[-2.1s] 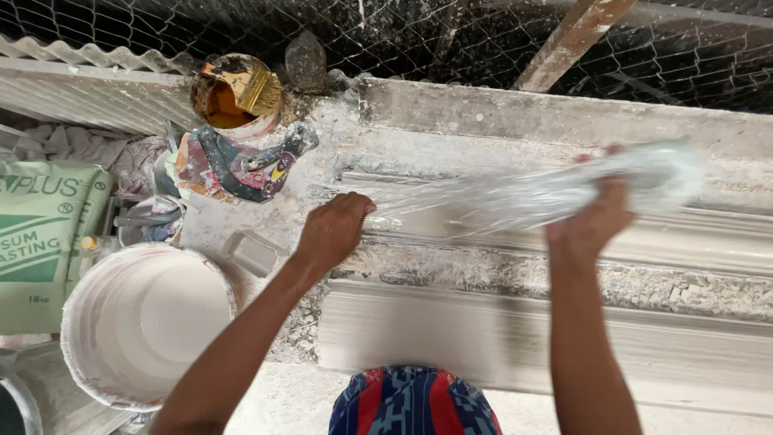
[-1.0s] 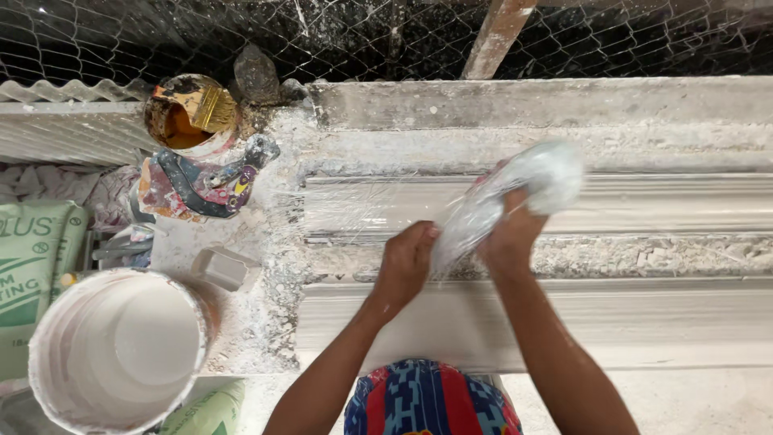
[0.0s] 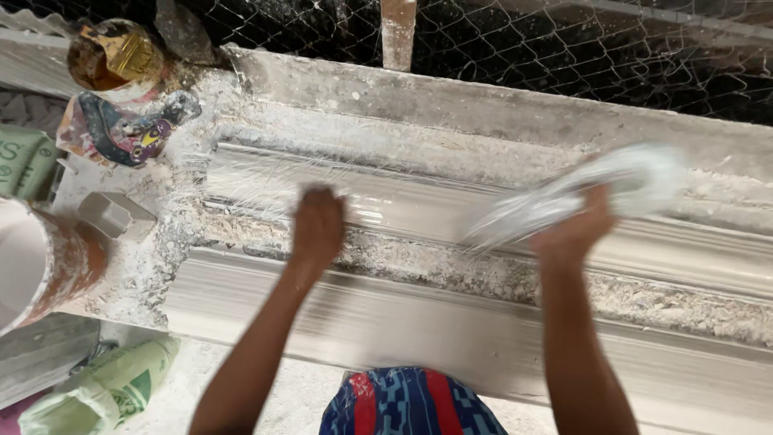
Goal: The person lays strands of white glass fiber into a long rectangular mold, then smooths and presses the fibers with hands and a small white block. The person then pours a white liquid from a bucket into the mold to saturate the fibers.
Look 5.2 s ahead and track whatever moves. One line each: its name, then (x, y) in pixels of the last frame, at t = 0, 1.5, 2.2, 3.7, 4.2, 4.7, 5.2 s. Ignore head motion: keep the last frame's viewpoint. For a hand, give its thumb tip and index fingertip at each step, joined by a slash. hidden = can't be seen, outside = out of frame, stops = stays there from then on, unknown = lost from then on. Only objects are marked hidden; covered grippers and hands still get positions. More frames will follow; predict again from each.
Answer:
bundle of white glass fiber strands: (592, 193) outside outside (772, 212) (770, 187) (706, 223) outside
left hand: (352, 197)/(338, 189) (480, 231)/(477, 230) (624, 249)/(616, 242) (419, 222)/(414, 223) (508, 235)/(511, 239) (607, 270)/(596, 266) (647, 253)/(640, 228)
right hand: (607, 181)/(595, 160) outside outside outside/(751, 179) outside/(765, 155) (719, 215)/(723, 203) outside

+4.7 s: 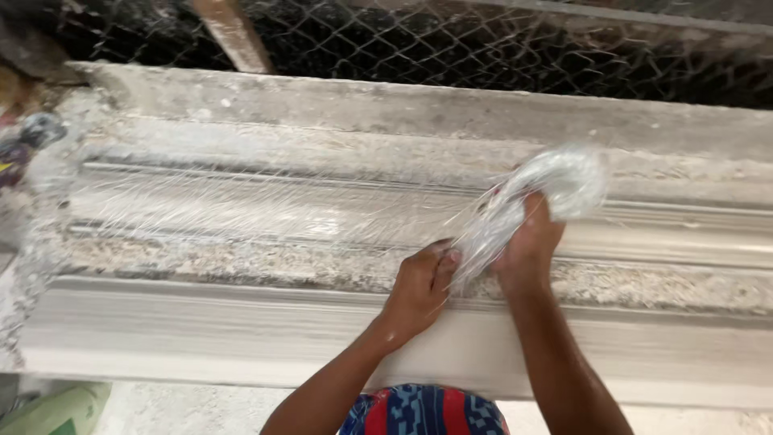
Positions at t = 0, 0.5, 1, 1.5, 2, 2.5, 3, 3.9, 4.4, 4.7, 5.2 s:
bundle of white glass fiber strands: (531, 199) (714, 213) outside outside outside outside outside outside outside outside outside
left hand: (449, 256)/(449, 253) (491, 235)/(484, 211) (508, 226)/(480, 223) (528, 228)/(508, 222) (573, 241)/(565, 240) (650, 253)/(652, 251) outside (701, 256)/(690, 257) (640, 252)/(627, 251) (592, 252)/(581, 252) outside
right hand: (541, 190)/(547, 178) (735, 198)/(721, 189) outside outside outside outside outside outside outside outside outside

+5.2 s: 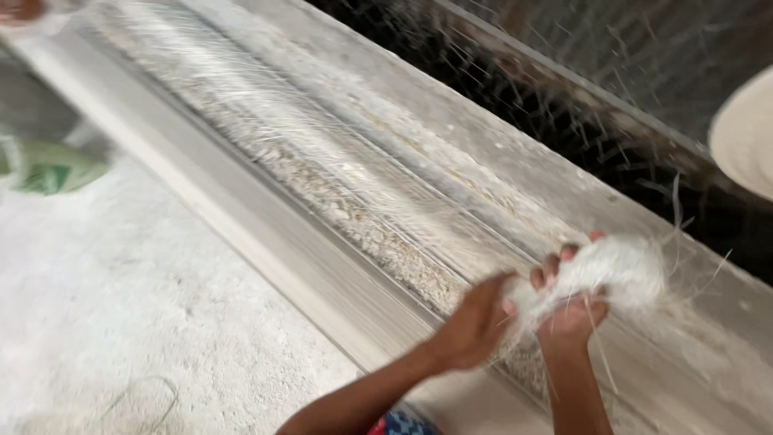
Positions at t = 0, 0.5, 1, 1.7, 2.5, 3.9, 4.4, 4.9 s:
bundle of white glass fiber strands: (592, 275) (661, 376) (715, 409) outside outside outside outside outside
left hand: (511, 305)/(510, 274) (571, 412)/(562, 416) (578, 414)/(571, 416) (628, 395)/(642, 393) (612, 355)/(603, 353) outside outside (682, 434)/(681, 400)
right hand: (601, 273)/(593, 240) (664, 348)/(653, 338) (714, 383)/(693, 368) outside outside outside outside outside

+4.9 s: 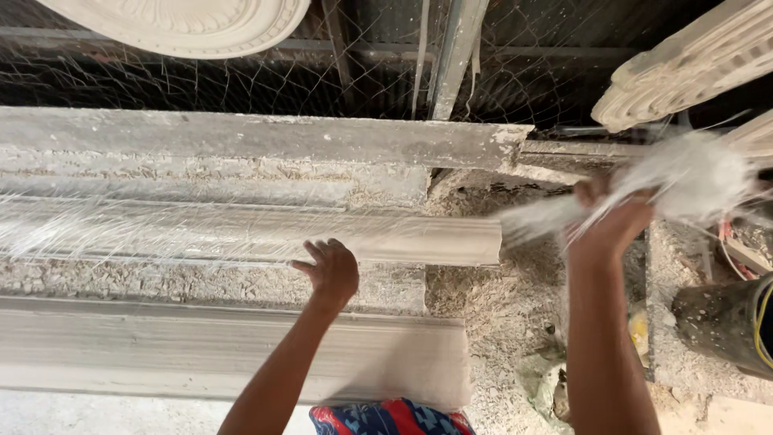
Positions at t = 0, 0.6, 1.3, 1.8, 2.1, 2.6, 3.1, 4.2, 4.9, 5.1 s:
bundle of white glass fiber strands: (658, 181) (753, 199) (590, 239) outside (678, 262) (745, 243) (640, 267) (767, 265) (573, 225) (533, 218)
left hand: (352, 256)/(341, 233) (441, 241)/(433, 245) (449, 260)/(441, 239) (466, 244)/(454, 246) (442, 266)/(443, 227) (471, 243)/(471, 245) (496, 254)/(488, 234) (393, 232)/(392, 230) (222, 213)/(225, 215) (156, 208)/(160, 211)
right hand: (661, 176)/(631, 170) outside/(748, 195) (600, 235)/(567, 222) outside (681, 274)/(643, 245) (752, 244)/(728, 226) (644, 265)/(629, 246) (767, 270)/(744, 246) (594, 218)/(559, 190) (534, 220)/(527, 204)

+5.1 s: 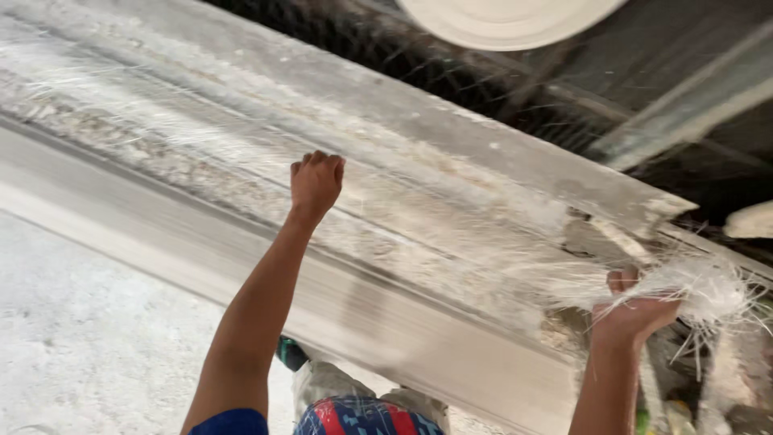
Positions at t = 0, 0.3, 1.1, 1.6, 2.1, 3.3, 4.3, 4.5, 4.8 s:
bundle of white glass fiber strands: (682, 288) (476, 214) (350, 127) (162, 98) (193, 38) outside outside outside outside
left hand: (346, 156)/(342, 160) (255, 145)/(229, 120) (145, 103)/(149, 105) (63, 91)/(85, 78) (26, 49)/(31, 59) outside outside outside outside
right hand: (696, 290)/(669, 273) (475, 199)/(453, 198) (364, 123)/(347, 114) (164, 86)/(169, 80) (196, 33)/(191, 37) outside outside outside outside

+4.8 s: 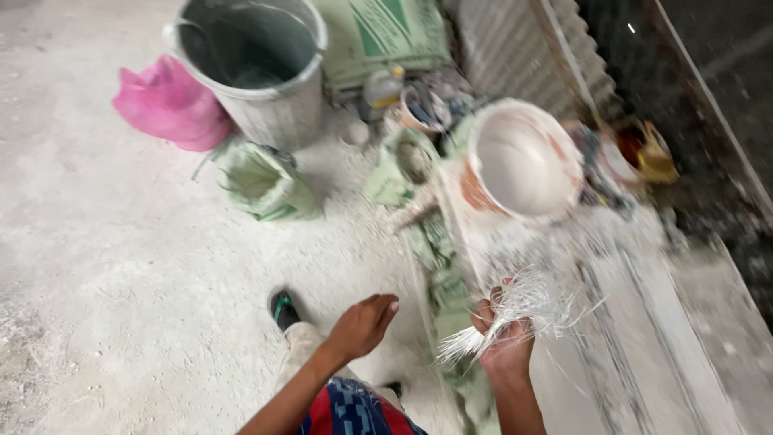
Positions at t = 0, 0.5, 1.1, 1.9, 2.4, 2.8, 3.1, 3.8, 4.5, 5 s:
bundle of white glass fiber strands: (519, 312) (373, 192) (307, 25) outside hidden hidden hidden hidden hidden hidden
small white rectangular plastic tub: (544, 218) (544, 218) (544, 218) (544, 218) (544, 218) (544, 218) (544, 218) (544, 218) (543, 203) (613, 201)
left hand: (393, 307)/(393, 305) (210, 206)/(215, 207) (208, 93)/(215, 99) outside outside (259, 208)/(296, 210) (298, 308)/(321, 309) (499, 317)/(510, 309) (505, 211)/(488, 209) (549, 206)/(545, 203)
right hand: (515, 299)/(507, 288) (369, 189)/(358, 182) (309, 38)/(335, 10) outside (254, 16)/(263, 36) (316, 217)/(314, 198) (328, 403)/(344, 380) outside (600, 419)/(596, 406) (626, 411)/(621, 398)

